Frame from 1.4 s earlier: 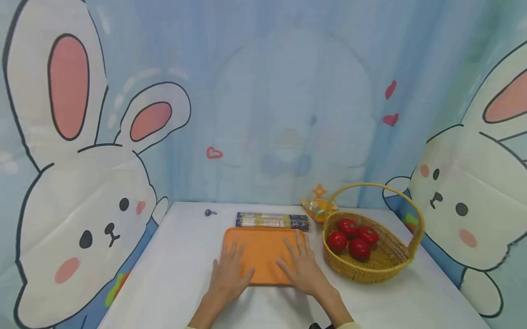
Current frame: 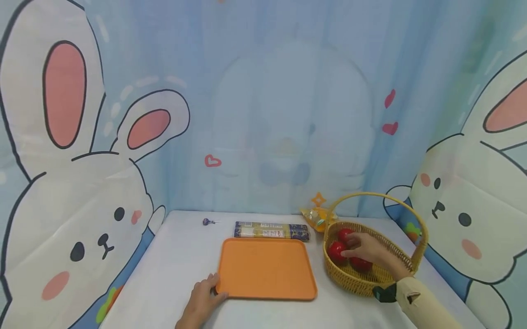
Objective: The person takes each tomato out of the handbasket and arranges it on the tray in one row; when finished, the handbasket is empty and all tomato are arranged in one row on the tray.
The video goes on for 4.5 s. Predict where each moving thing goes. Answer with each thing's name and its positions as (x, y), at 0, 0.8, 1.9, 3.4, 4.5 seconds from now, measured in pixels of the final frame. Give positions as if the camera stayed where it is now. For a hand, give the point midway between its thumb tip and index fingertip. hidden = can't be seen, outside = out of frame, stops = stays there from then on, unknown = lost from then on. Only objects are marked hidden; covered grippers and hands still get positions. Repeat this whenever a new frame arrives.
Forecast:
red tomato: (338, 252) (338, 251) (346, 254) (260, 258) (236, 259)
right hand: (355, 244) (349, 244) (353, 248) (272, 254) (249, 254)

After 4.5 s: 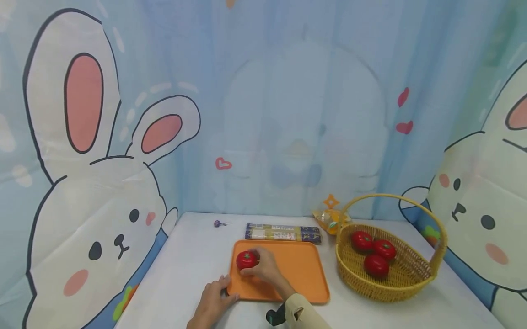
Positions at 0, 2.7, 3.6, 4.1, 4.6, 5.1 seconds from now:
red tomato: (384, 249) hidden (351, 241) (350, 237) (334, 243) (303, 246)
right hand: (260, 257) (371, 237) (363, 237) (363, 231) (345, 238) (315, 242)

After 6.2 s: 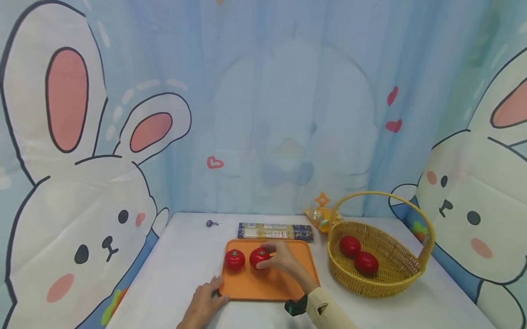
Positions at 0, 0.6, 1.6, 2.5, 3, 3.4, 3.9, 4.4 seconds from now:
right hand: (273, 253) (270, 253) (274, 249) (360, 232) (358, 240) unknown

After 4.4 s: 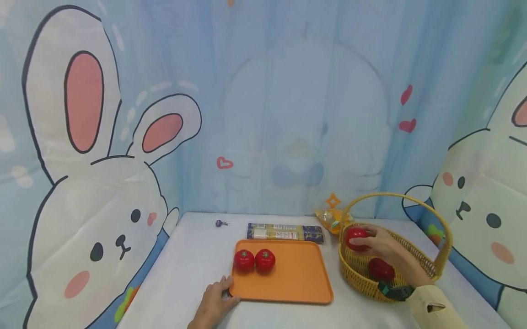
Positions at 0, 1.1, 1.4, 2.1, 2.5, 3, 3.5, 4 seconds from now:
red tomato: (357, 239) (310, 253) (298, 259) (287, 261) stops
right hand: (365, 231) (317, 249) (307, 253) (296, 255) (296, 255) (295, 253) (302, 249) (348, 251)

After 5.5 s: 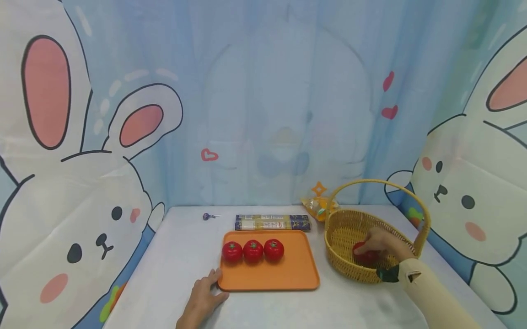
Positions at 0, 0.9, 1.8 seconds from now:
red tomato: (365, 253) (350, 238) (313, 249)
right hand: (372, 245) (359, 233) (323, 247)

